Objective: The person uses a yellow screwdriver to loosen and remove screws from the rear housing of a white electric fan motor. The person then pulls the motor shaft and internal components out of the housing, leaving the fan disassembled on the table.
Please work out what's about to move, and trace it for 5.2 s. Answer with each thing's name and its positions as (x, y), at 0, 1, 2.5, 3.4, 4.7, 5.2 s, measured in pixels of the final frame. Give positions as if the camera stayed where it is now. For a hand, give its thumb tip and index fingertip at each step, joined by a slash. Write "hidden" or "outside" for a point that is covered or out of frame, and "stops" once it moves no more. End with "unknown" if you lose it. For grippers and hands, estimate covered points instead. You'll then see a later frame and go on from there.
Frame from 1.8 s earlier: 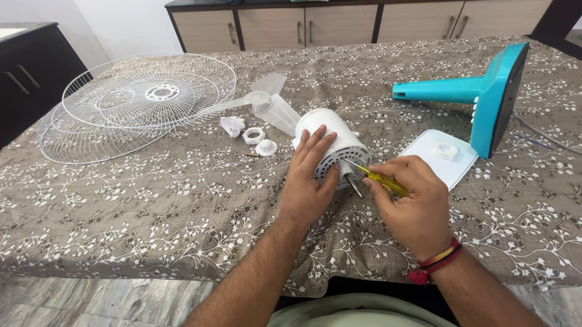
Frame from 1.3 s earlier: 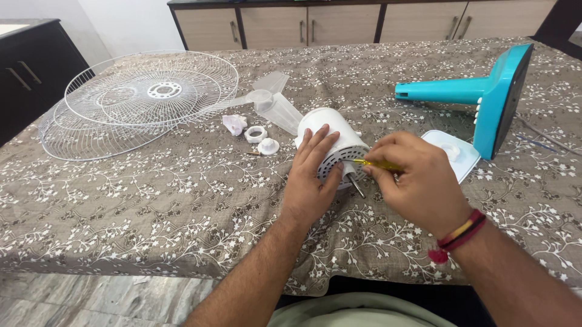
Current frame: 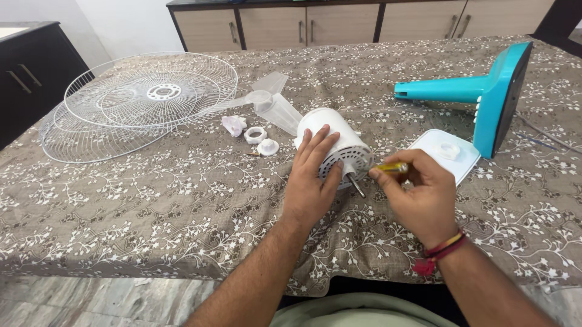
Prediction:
yellow screwdriver: (387, 168) (377, 189) (368, 189) (359, 182) (360, 175) (366, 177)
right hand: (375, 173)/(385, 163) (372, 191)/(375, 185) (366, 193)/(368, 185) (365, 185)/(372, 191) (364, 177)/(367, 176) (371, 183)/(362, 170)

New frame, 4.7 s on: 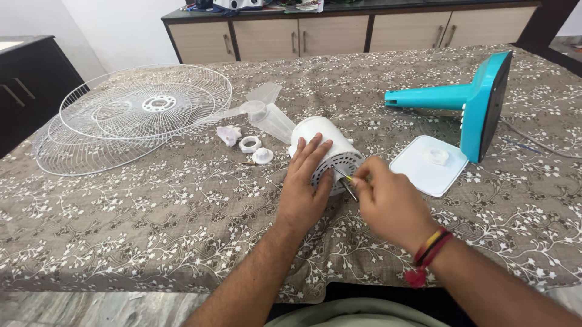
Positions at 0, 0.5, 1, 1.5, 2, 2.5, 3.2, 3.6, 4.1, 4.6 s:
yellow screwdriver: (353, 180) (358, 182) (350, 180) (358, 183) (375, 170) (369, 174) (379, 180) (369, 166) (369, 139) (354, 147)
white fan motor: (326, 153) (326, 154) (326, 153) (327, 153) (326, 153) (325, 154) (326, 152) (325, 150) (330, 142) (331, 142)
left hand: (331, 172)/(328, 143) (332, 170)/(329, 142) (332, 171)/(328, 143) (331, 170)/(328, 142) (328, 168)/(327, 142) (327, 170)/(330, 144) (328, 172)/(328, 144) (317, 163)/(318, 139) (323, 170)/(309, 148) (316, 166)/(300, 142)
right hand: (356, 182)/(359, 181) (363, 188)/(354, 175) (358, 182)/(355, 186) (360, 178)/(353, 177) (377, 175)/(368, 185) (365, 180)/(364, 169) (368, 184)/(364, 187) (354, 174)/(343, 178) (354, 150)/(356, 152) (345, 151)/(343, 158)

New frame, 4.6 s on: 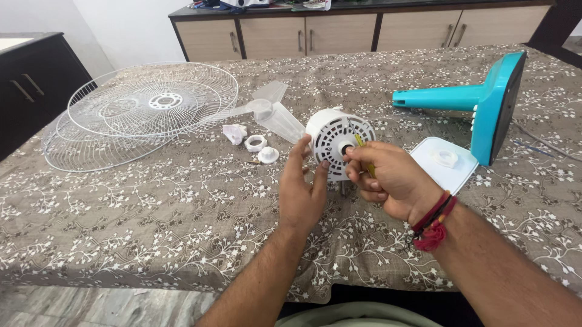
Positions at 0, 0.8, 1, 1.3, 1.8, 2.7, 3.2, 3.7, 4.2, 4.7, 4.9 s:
yellow screwdriver: (363, 148) (355, 158) (354, 156) (353, 156) (353, 156) (348, 147) (345, 145) (320, 162) (343, 178) (344, 185) (346, 185)
white fan motor: (339, 143) (334, 141) (334, 142) (334, 140) (336, 140) (337, 144) (334, 143) (316, 142) (315, 132) (325, 134) (323, 134)
left hand: (323, 167)/(307, 142) (327, 157)/(321, 153) (326, 153)/(320, 153) (327, 158)/(320, 158) (326, 156)/(319, 156) (324, 153)/(314, 121) (325, 152)/(315, 118) (304, 166)/(286, 141) (307, 176)/(286, 135) (311, 176)/(291, 129) (309, 178)/(289, 130)
right hand: (353, 152)/(351, 159) (345, 153)/(340, 163) (345, 153)/(340, 163) (343, 154)/(342, 163) (344, 153)/(346, 163) (344, 154)/(344, 172) (343, 154)/(339, 171) (312, 175)/(314, 181) (331, 193)/(332, 196) (331, 204)/(339, 200) (333, 203)/(341, 200)

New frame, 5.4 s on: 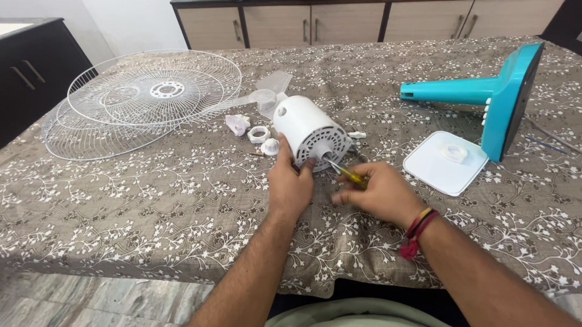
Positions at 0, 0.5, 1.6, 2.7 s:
yellow screwdriver: (350, 175) (346, 175) (378, 156) (377, 159)
white fan motor: (309, 133) (311, 134) (311, 135) (337, 130)
left hand: (311, 161)/(281, 135) (308, 162)/(280, 137) (310, 156)/(278, 137) (327, 136)/(323, 149)
right hand: (336, 196)/(338, 184) (337, 194)/(344, 189) (373, 163)/(373, 161) (368, 163)/(361, 156)

